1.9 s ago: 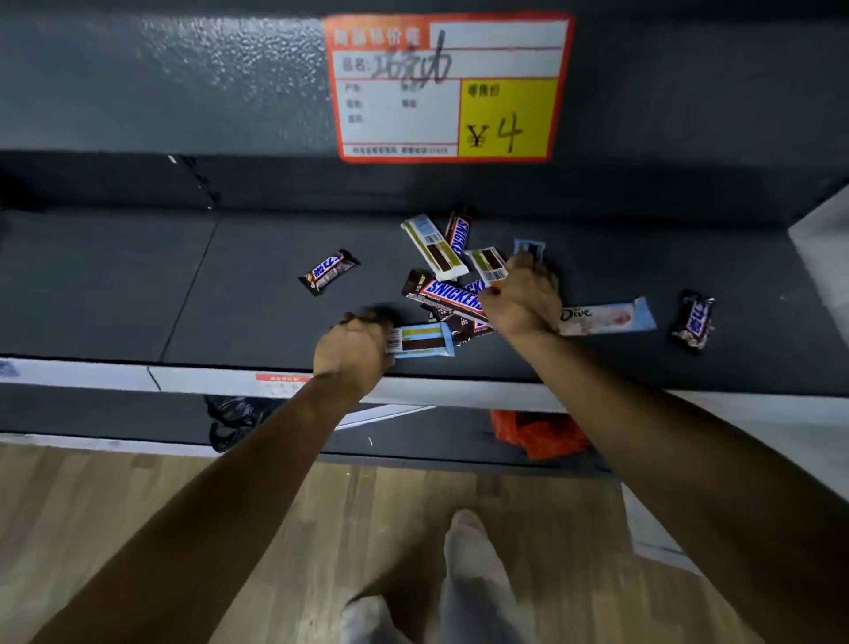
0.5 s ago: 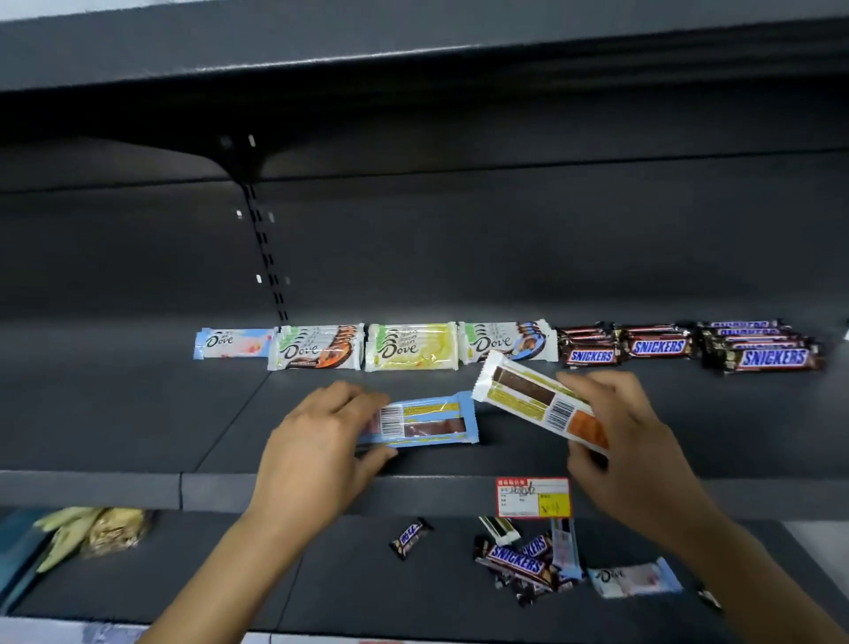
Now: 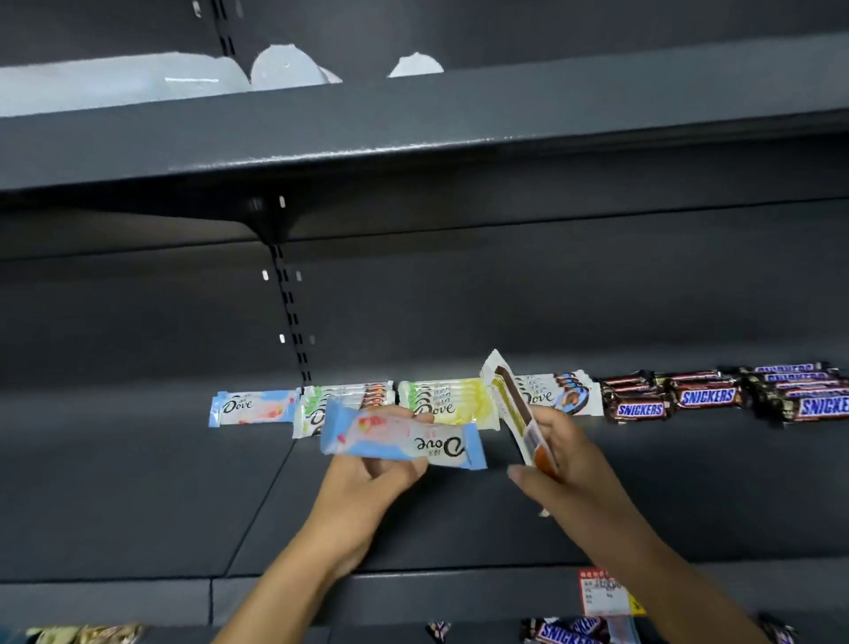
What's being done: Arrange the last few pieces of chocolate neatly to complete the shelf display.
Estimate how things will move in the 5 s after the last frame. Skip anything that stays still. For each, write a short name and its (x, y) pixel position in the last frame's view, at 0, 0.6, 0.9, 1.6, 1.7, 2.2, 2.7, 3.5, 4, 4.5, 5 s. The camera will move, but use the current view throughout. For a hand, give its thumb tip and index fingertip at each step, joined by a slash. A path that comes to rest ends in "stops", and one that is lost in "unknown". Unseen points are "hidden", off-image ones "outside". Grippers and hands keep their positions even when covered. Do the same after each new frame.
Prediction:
light blue and pink Dove bar: (403, 437) (425, 420) (401, 439) (245, 419) (237, 422) (268, 409) (266, 411) (249, 416) stops
white and orange Dove bar: (520, 425) (462, 448) (449, 464) (330, 467) (325, 466) (327, 464) (329, 461) (349, 409) (424, 425) (462, 438) (491, 445)
left hand: (427, 467)/(423, 440) (432, 439)/(444, 423) (416, 446)/(423, 419) (225, 444)/(233, 411) (219, 442)/(228, 414) (252, 426)/(262, 397) (251, 428)/(262, 397) (339, 425)/(357, 424) (391, 406)/(397, 398) (431, 446)/(432, 444) (462, 454)/(464, 448)
right hand: (504, 469)/(505, 424) (445, 494)/(462, 454) (435, 501)/(444, 460) (322, 492)/(336, 441) (315, 494)/(332, 443) (316, 490)/(331, 448) (320, 487)/(336, 440) (336, 437)/(359, 420) (433, 428)/(429, 438) (497, 453)/(484, 417) (529, 458)/(512, 420)

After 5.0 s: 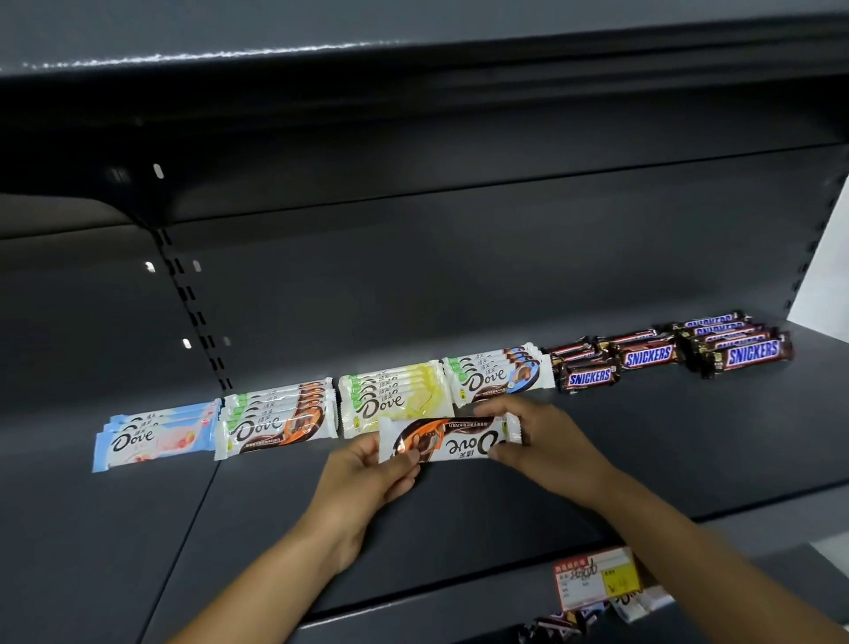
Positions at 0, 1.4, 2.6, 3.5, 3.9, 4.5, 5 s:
white and orange Dove bar: (448, 440) (269, 435) (295, 434) (296, 433) (295, 433) (282, 429) (277, 431)
left hand: (418, 454)/(419, 447) (234, 435)/(258, 427) (230, 475)/(235, 439) (226, 471)/(236, 436) (228, 470)/(240, 433) (275, 472)/(278, 437) outside/(624, 618)
right hand: (490, 447)/(469, 409) (286, 444)/(255, 368) (318, 454)/(313, 420) (321, 452)/(312, 415) (317, 451)/(310, 416) (346, 452)/(348, 420) outside/(623, 619)

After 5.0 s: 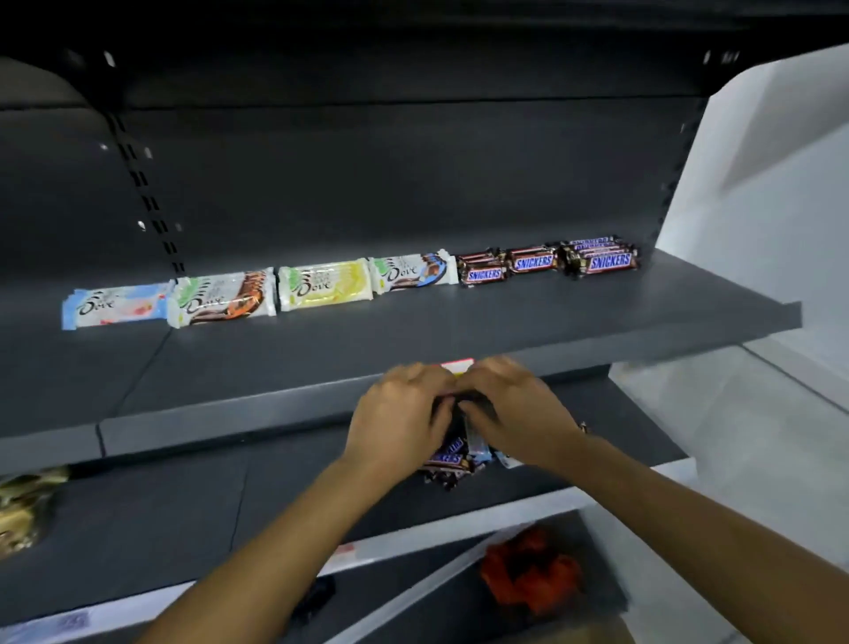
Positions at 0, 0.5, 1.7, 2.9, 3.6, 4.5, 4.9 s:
white Dove bar with blue and brown swirl: hidden (434, 427) (417, 422) (555, 367) (449, 264) (451, 298) (432, 256)
light blue and pink Dove bar: (477, 441) (477, 441) (482, 435) (637, 357) (518, 290) (525, 312) (497, 298)
left hand: (446, 402)/(451, 385) (465, 495)/(466, 467) (424, 445)/(423, 432) (517, 356)/(525, 353) (411, 248)/(422, 254) (420, 284)/(419, 287) (420, 260)/(417, 257)
right hand: (462, 400)/(456, 395) (528, 500)/(518, 482) (484, 456)/(487, 443) (632, 341)/(627, 317) (503, 251)/(492, 227) (478, 283)/(477, 277) (470, 266)/(466, 261)

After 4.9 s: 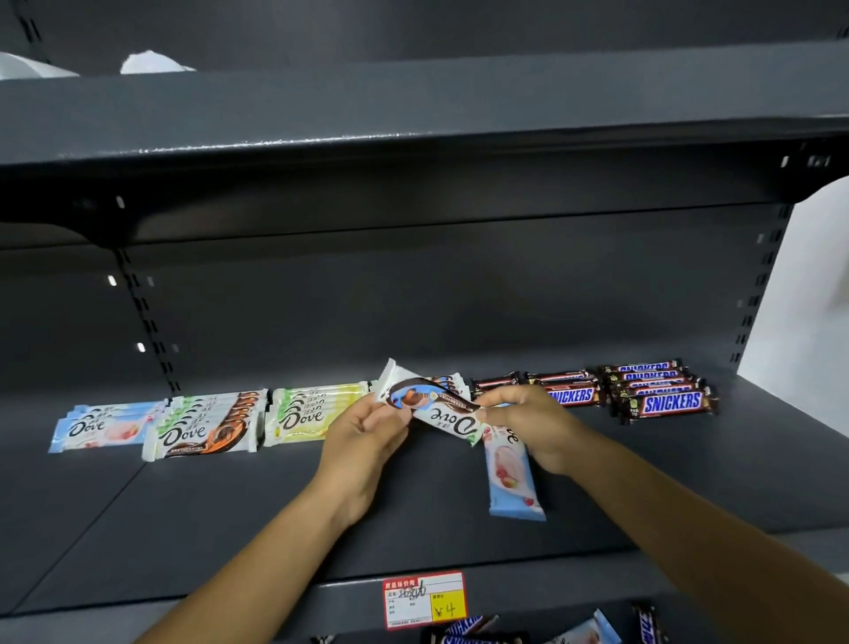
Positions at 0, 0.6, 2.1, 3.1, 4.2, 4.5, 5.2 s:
white Dove bar with blue and brown swirl: (428, 404) (406, 382) (426, 404) (420, 410) stops
light blue and pink Dove bar: (508, 465) (476, 460) (462, 426) (273, 461) (108, 459) (125, 438) (142, 438)
left hand: (409, 413)/(403, 413) (425, 400)/(396, 376) (435, 387)/(432, 383) (261, 437)/(267, 435) (41, 479)/(60, 443) (70, 455)/(81, 421) (80, 455)/(89, 421)
right hand: (476, 416)/(471, 410) (480, 416)/(453, 392) (498, 400)/(477, 371) (283, 443)/(257, 393) (94, 471)/(101, 427) (125, 429)/(126, 414) (134, 432)/(130, 433)

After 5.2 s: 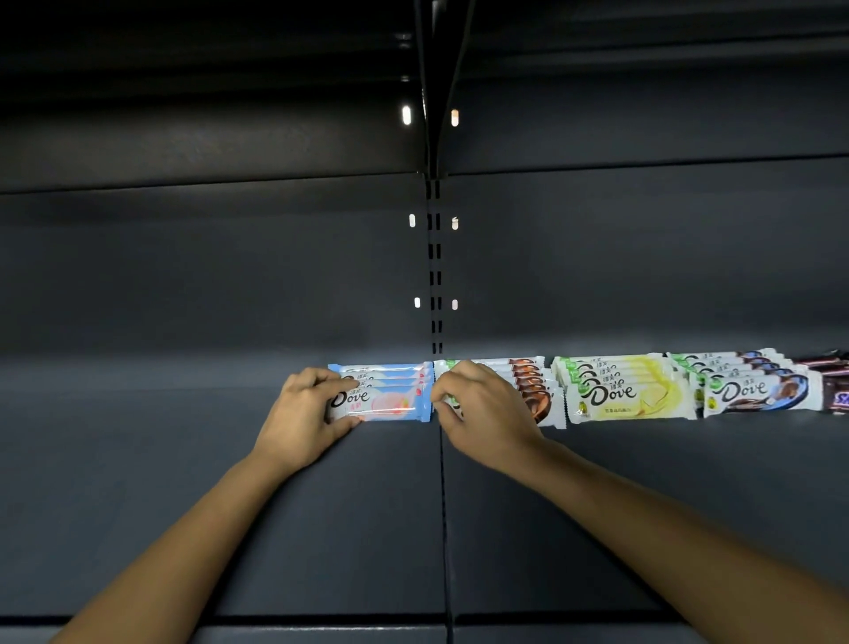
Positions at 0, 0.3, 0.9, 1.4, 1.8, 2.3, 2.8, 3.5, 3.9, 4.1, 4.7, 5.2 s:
left hand: (355, 421)/(352, 383) (368, 411)/(362, 376) (719, 567)/(694, 502) outside outside outside/(750, 626) outside outside outside outside outside outside
right hand: (444, 400)/(436, 401) (483, 406)/(474, 407) (742, 552)/(712, 513) outside outside outside/(810, 633) outside outside outside outside outside outside

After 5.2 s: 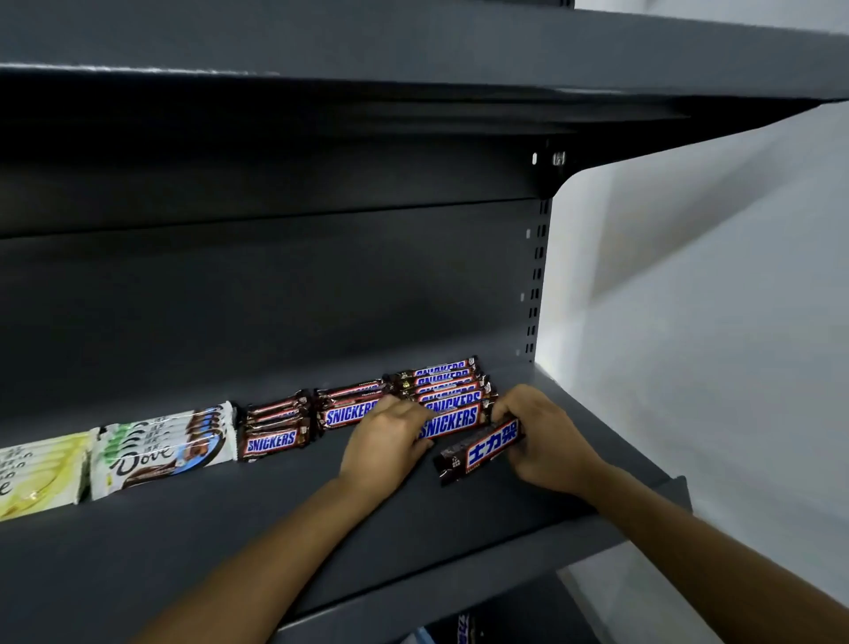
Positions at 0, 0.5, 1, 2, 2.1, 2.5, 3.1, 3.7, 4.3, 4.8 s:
large Snickers bar: (448, 421) (455, 416) hidden hidden (466, 409) stops
large Snickers bar: (486, 447) (483, 436) (470, 406) (454, 417) (456, 428) (459, 433) (467, 443) (466, 432) stops
left hand: (427, 459)/(431, 424) (435, 449)/(431, 408) (440, 401)/(436, 382) (420, 440)/(419, 409) (419, 450)/(420, 418) (421, 453)/(421, 423) (423, 465)/(431, 441) (425, 454)/(423, 425) (470, 421)/(462, 397) (423, 440)/(416, 405)
right hand: (505, 447)/(496, 424) (497, 437)/(488, 414) (485, 419)/(473, 387) (474, 425)/(463, 393) (478, 435)/(464, 408) (482, 440)/(477, 411) (494, 438)/(488, 420) (491, 435)/(487, 407) (477, 397)/(479, 361) (482, 446)/(479, 418)

